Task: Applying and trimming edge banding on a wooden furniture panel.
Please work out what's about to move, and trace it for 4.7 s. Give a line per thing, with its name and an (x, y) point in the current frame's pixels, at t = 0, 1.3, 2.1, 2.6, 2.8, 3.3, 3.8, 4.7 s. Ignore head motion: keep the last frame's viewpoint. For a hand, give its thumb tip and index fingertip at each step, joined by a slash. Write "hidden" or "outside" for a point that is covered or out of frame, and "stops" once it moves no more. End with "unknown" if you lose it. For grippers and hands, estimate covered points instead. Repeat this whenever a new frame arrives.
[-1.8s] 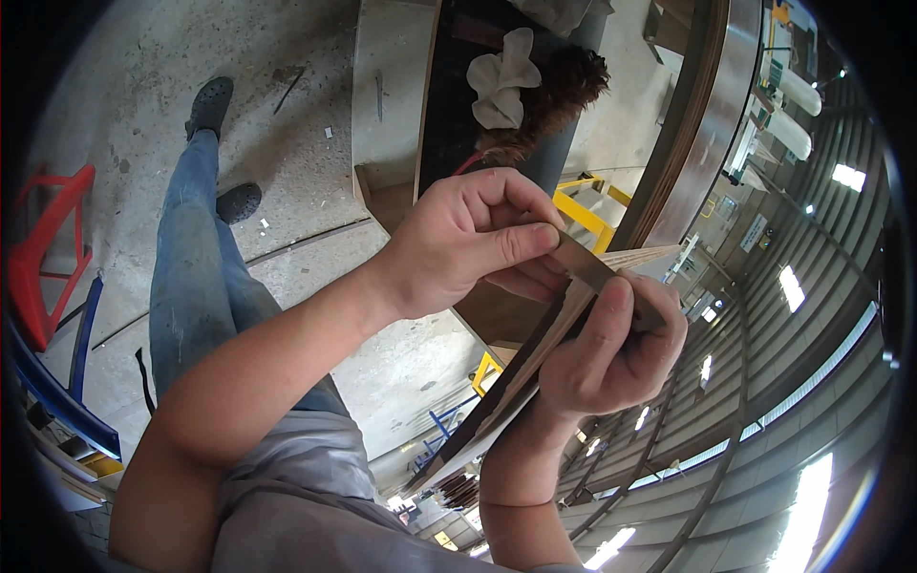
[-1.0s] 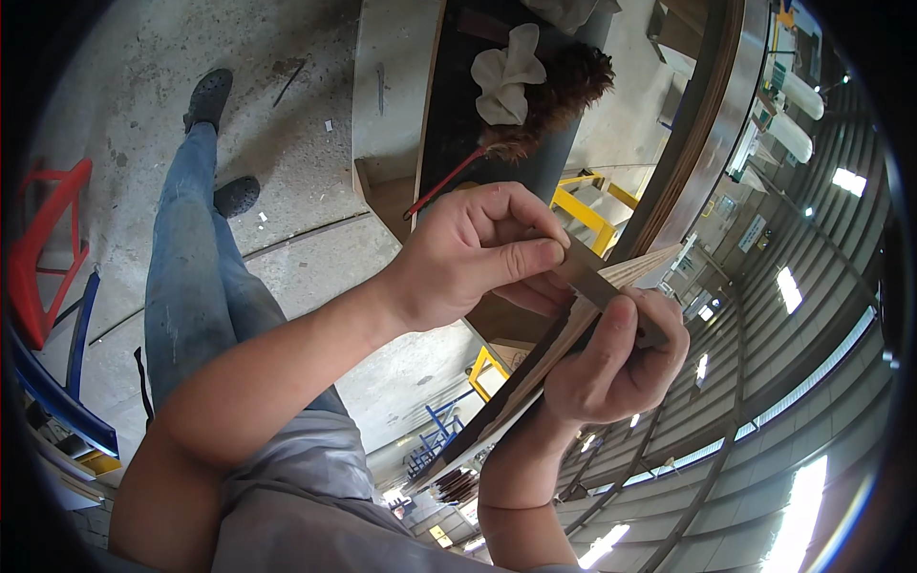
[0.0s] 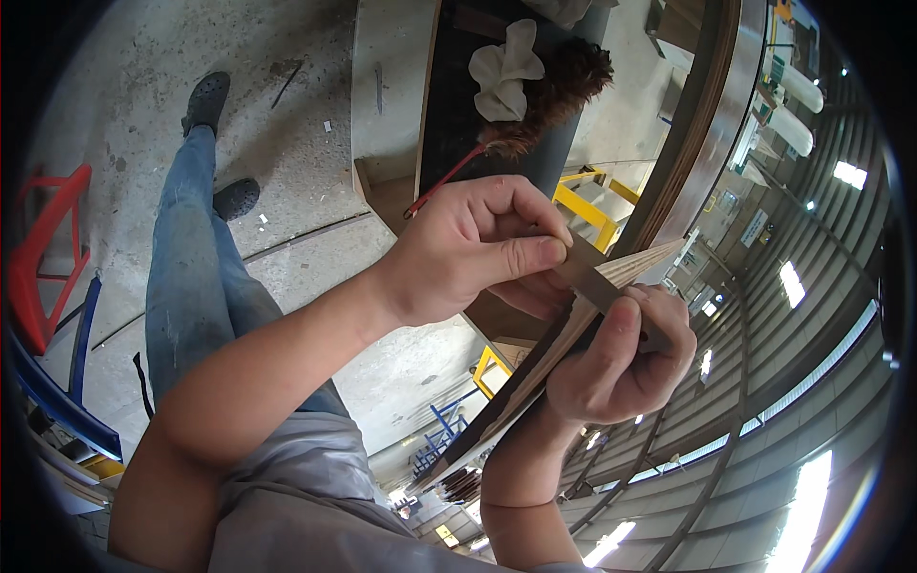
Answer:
flat metal scraper blade: (596, 285) (597, 293) (596, 297) (587, 300) (590, 298) (581, 301) (579, 311) (571, 324)
left hand: (557, 243)/(562, 236) (550, 253)/(556, 243) (560, 266)/(566, 258) (550, 277)/(556, 271) (553, 271)/(561, 263) (547, 285)/(554, 274) (549, 295)/(553, 278) (534, 307)/(550, 300)
right hand: (625, 307)/(634, 298) (625, 317)/(629, 307) (629, 318)/(639, 300) (616, 321)/(623, 308) (624, 321)/(629, 309) (609, 327)/(623, 316) (597, 332)/(617, 321) (578, 334)/(610, 331)

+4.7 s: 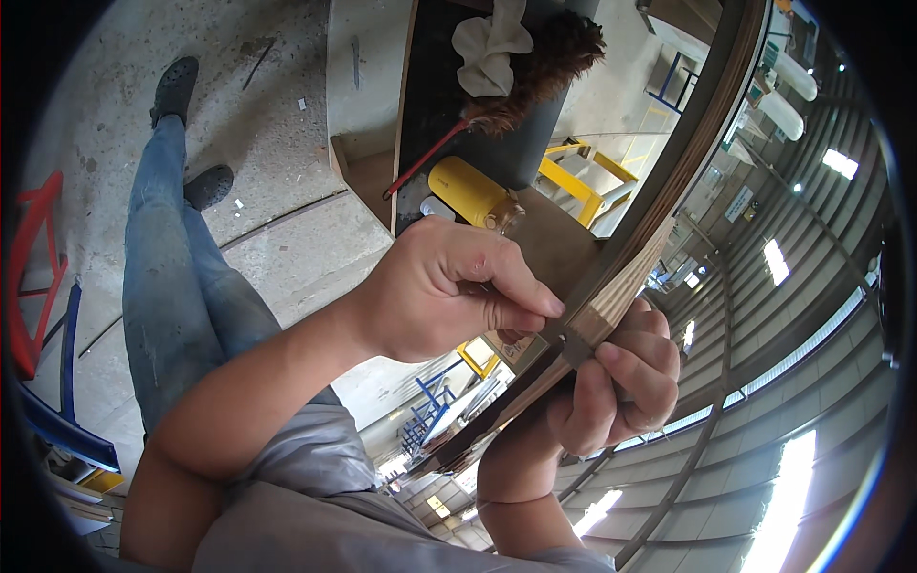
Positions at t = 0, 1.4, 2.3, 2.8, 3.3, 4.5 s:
flat metal scraper blade: (570, 344) (537, 359) (487, 249) (503, 264) (513, 257) (481, 290)
left hand: (529, 320)/(547, 315) (495, 358)/(504, 353) (489, 330)/(487, 327) (492, 338)/(484, 320) (494, 331)/(492, 334) (462, 364)/(462, 361)
right hand: (578, 357)/(613, 356) (546, 422)/(556, 398) (629, 310)/(633, 203) (620, 404)/(626, 307) (560, 415)/(558, 372) (509, 439)/(510, 408)

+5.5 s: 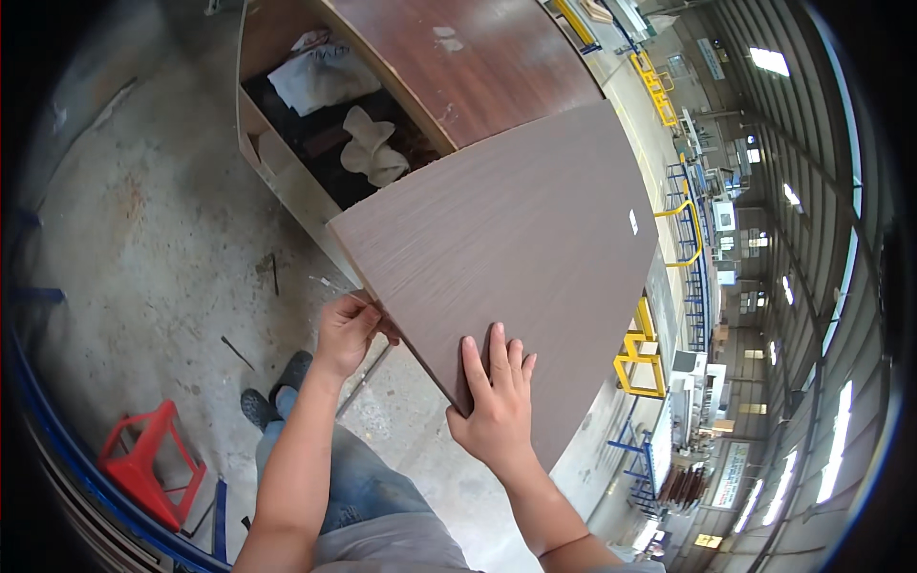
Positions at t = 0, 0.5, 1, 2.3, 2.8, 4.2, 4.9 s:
brown laminated plywood panel: (516, 258) (530, 259) (532, 254) (464, 224) stops
flat metal scraper blade: (370, 299) hidden hidden (275, 238) (275, 238) (174, 185) (433, 144)
left hand: (371, 305)/(381, 312) (338, 304)/(343, 285) (404, 380)/(402, 352) (244, 293)/(246, 293) (147, 380)/(144, 357) (161, 68)/(183, 75) (348, 62)/(345, 59)
right hand: (464, 404)/(467, 340) (577, 378)/(601, 372) (564, 384)/(548, 374) (180, 301)/(183, 263) (263, 271)/(266, 283) (197, 81)/(204, 68) (392, 38)/(392, 30)

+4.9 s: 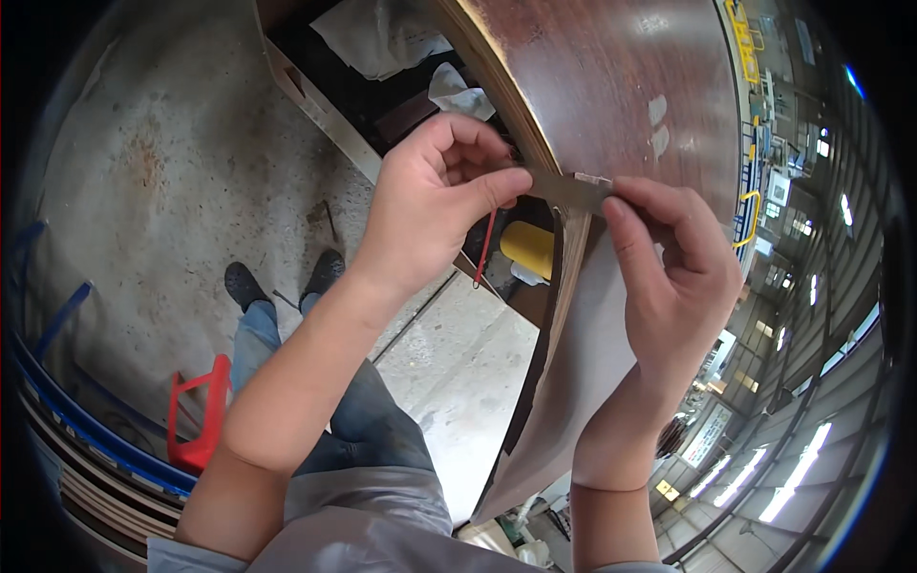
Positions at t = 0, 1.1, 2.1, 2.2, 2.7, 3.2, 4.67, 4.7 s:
flat metal scraper blade: (565, 189) (592, 294) (583, 176) (588, 184) (614, 199) (618, 213) (563, 240) (565, 243)
left hand: (514, 170)/(505, 144) (529, 301)/(537, 284) (516, 272)/(522, 259) (520, 279)/(529, 267) (542, 271)/(550, 263) (545, 270)/(552, 265) (536, 279)/(541, 271) (536, 282)/(541, 273)
right hand: (621, 204)/(628, 188) (582, 316)/(586, 308) (589, 302)/(585, 288) (590, 306)/(583, 287) (614, 290)/(605, 278) (618, 293)/(606, 279) (599, 308)/(593, 299) (599, 312)/(594, 302)

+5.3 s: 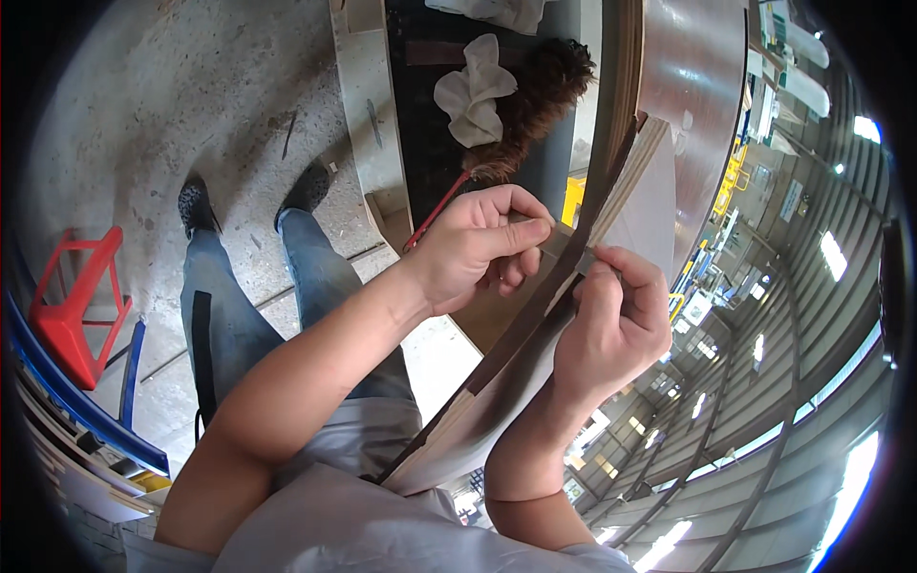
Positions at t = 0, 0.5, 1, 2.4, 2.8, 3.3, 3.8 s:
flat metal scraper blade: (573, 249) (564, 266) (552, 286) (512, 353) (492, 369) (445, 385) (561, 288)
right hand: (605, 262)/(600, 252) (598, 279)/(593, 267) (584, 301)/(579, 289) (531, 365)/(537, 362) (518, 386)/(519, 383) (473, 418)/(486, 416) (569, 297)/(586, 275)

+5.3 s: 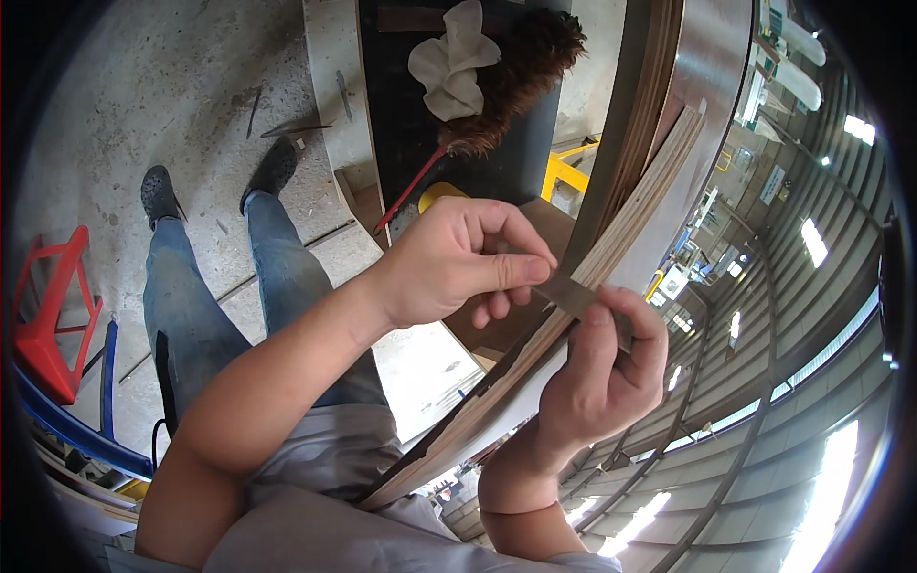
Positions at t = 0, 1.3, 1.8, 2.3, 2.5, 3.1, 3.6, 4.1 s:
flat metal scraper blade: (573, 298) (580, 291) (571, 300) (590, 300) (596, 280) (586, 284) stops
left hand: (544, 267)/(540, 270) (552, 262)/(547, 262) (547, 278)/(545, 276) (561, 269)/(560, 269) (573, 252)/(567, 251) (562, 262)/(557, 263) (562, 268)/(558, 271) (558, 269)/(556, 270)
right hand: (600, 306)/(604, 290) (607, 306)/(611, 290) (595, 310)/(604, 300) (611, 321)/(613, 302) (622, 295)/(630, 279) (611, 298)/(614, 283) (604, 298)/(614, 288) (604, 297)/(613, 284)

